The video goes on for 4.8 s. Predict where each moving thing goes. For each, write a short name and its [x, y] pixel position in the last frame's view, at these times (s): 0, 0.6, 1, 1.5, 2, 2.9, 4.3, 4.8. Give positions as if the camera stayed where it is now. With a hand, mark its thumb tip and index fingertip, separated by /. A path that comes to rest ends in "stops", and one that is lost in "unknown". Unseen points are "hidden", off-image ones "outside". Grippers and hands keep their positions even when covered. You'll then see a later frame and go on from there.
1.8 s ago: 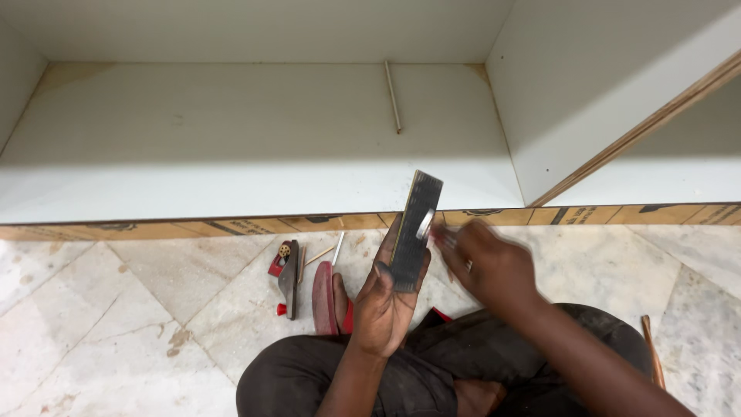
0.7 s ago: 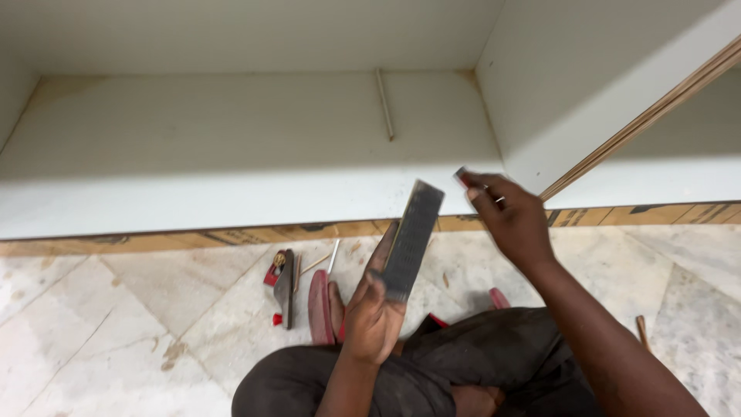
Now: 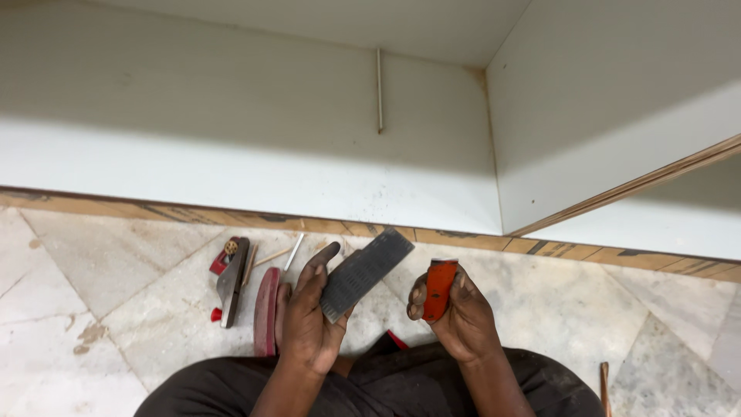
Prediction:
dark gray rectangular sharpening stone: [366, 275] [374, 255] [378, 248] [377, 249] [379, 249] [376, 250] [372, 250] [369, 249]
red-orange plane blade: [438, 290] [407, 301] [399, 301] [399, 302] [400, 303] [398, 303] [387, 304] [383, 302]
left hand: [319, 269]/[337, 253] [371, 286]/[378, 270] [375, 284]/[382, 285] [377, 287]/[381, 284] [378, 289]/[382, 284] [375, 286]/[380, 283] [369, 278]/[380, 277] [358, 272]/[377, 272]
right hand: [461, 277]/[434, 272] [425, 282]/[398, 278] [416, 282]/[390, 286] [413, 283]/[390, 288] [416, 287]/[395, 295] [414, 288]/[392, 291] [398, 303]/[379, 296] [396, 301]/[380, 294]

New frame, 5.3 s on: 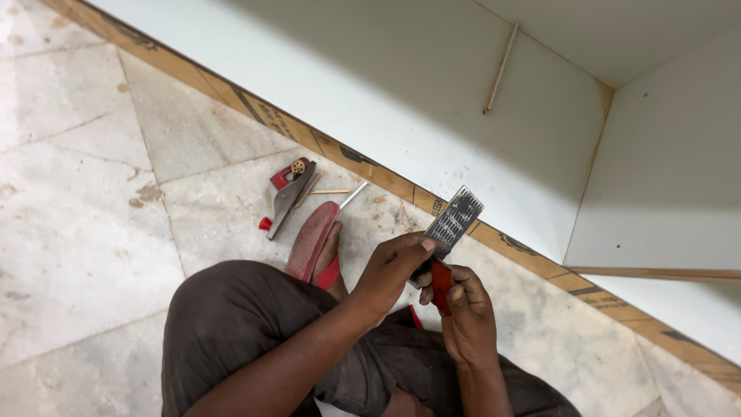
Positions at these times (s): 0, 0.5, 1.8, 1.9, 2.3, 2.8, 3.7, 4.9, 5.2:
dark gray rectangular sharpening stone: [443, 235] [442, 233] [441, 242] [444, 241] [436, 250] [435, 244] [456, 243] [463, 253] [467, 244]
red-orange plane blade: [441, 285] [447, 286] [438, 270] [464, 247] [444, 273] [438, 268] [450, 266] [459, 270] [462, 273]
left hand: [429, 244]/[443, 256] [433, 248]/[444, 253] [409, 226]/[446, 233] [408, 230]/[447, 232] [403, 231]/[448, 218] [396, 228]/[442, 205] [432, 251]/[444, 213] [415, 250]/[448, 228] [414, 249]/[449, 227]
right hand: [458, 285]/[440, 272] [460, 284]/[444, 266] [438, 276]/[443, 263] [453, 260]/[460, 245] [441, 286]/[448, 262] [430, 279]/[440, 258] [441, 275]/[458, 254] [461, 276]/[469, 265] [451, 280]/[462, 262]

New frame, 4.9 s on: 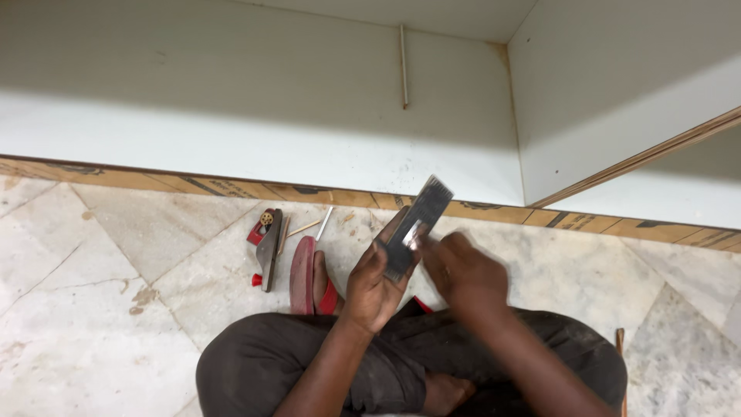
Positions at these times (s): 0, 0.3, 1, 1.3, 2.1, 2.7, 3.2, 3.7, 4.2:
red-orange plane blade: [423, 243] [422, 244] [422, 240] [426, 236] [437, 207] [445, 204] [424, 252] [410, 260] [437, 222]
right hand: [426, 247]/[429, 235] [416, 254]/[418, 235] [426, 252]/[422, 231] [423, 252]/[423, 232] [430, 239]/[429, 217] [438, 232]/[437, 214] [428, 257]/[427, 236] [420, 263]/[414, 245] [436, 251]/[429, 226]

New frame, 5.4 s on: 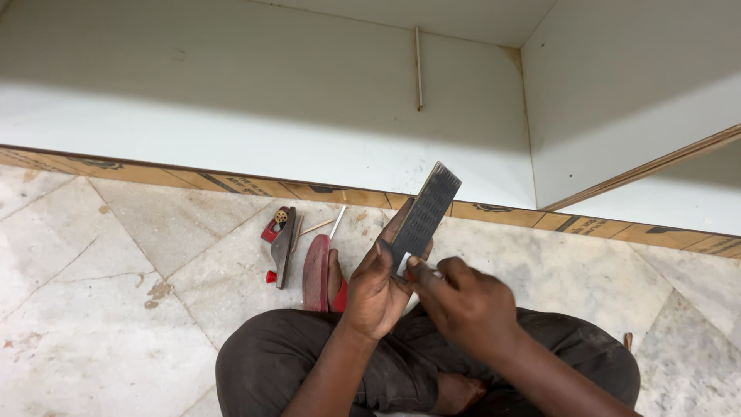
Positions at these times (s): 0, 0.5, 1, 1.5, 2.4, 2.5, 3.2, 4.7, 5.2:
dark gray rectangular sharpening stone: [423, 220] [426, 220] [421, 220] [420, 225] [422, 216] [422, 223] [419, 203] [418, 217] [419, 216]
red-orange plane blade: [417, 272] [452, 205] [421, 253] [451, 193] [452, 198] [458, 193] [428, 237] [417, 251] [436, 220]
right hand: [425, 271]/[422, 259] [446, 233]/[442, 214] [429, 256]/[425, 237] [446, 220]/[448, 201] [446, 224]/[448, 206] [455, 214]/[457, 194] [425, 256]/[426, 234] [419, 267]/[421, 239] [437, 232]/[439, 215]

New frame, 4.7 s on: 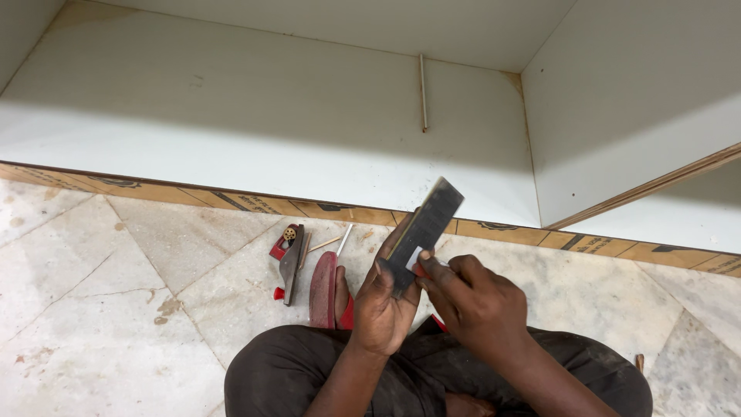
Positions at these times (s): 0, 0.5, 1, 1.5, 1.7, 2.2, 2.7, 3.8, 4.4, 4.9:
dark gray rectangular sharpening stone: [423, 235] [424, 234] [413, 236] [411, 233] [410, 231] [420, 235] [406, 229] [401, 228] [398, 229] [404, 228]
red-orange plane blade: [421, 268] [440, 238] [425, 252] [426, 252] [413, 264] [442, 211] [415, 253] [402, 267] [406, 246] [415, 243]
left hand: [378, 264]/[410, 225] [384, 267]/[408, 226] [378, 265]/[406, 228] [382, 271]/[398, 229] [382, 267]/[395, 223] [394, 278]/[403, 224] [386, 275]/[393, 222] [377, 271]/[388, 221] [375, 270]/[388, 228] [378, 283]/[393, 238]
right hand: [424, 283]/[425, 256] [441, 249]/[443, 233] [429, 267]/[427, 243] [430, 258]/[431, 233] [419, 274]/[419, 248] [437, 232]/[442, 214] [418, 266]/[419, 243] [405, 280]/[405, 256] [406, 264]/[409, 244] [411, 263]/[415, 245]

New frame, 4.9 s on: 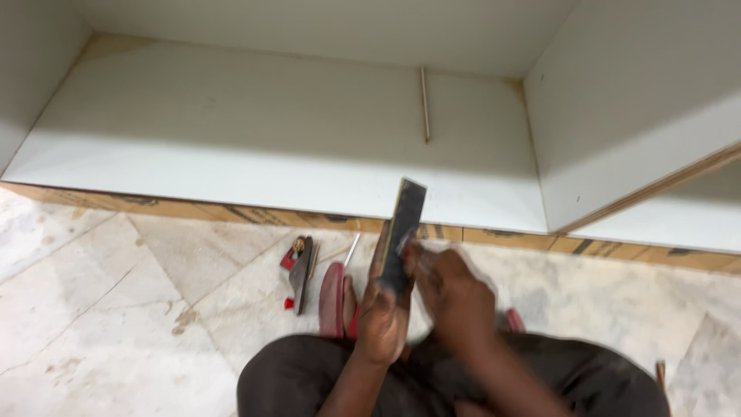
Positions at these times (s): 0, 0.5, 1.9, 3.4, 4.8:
red-orange plane blade: [411, 250] [417, 248] [396, 282] [413, 239] [425, 215]
left hand: [377, 290]/[393, 247] [378, 289]/[391, 237] [372, 280]/[390, 238] [369, 285]/[390, 251] [375, 274]/[393, 237]
right hand: [408, 269]/[412, 252] [415, 266]/[418, 243] [402, 293]/[404, 272] [411, 264]/[414, 244] [419, 240]/[426, 232]

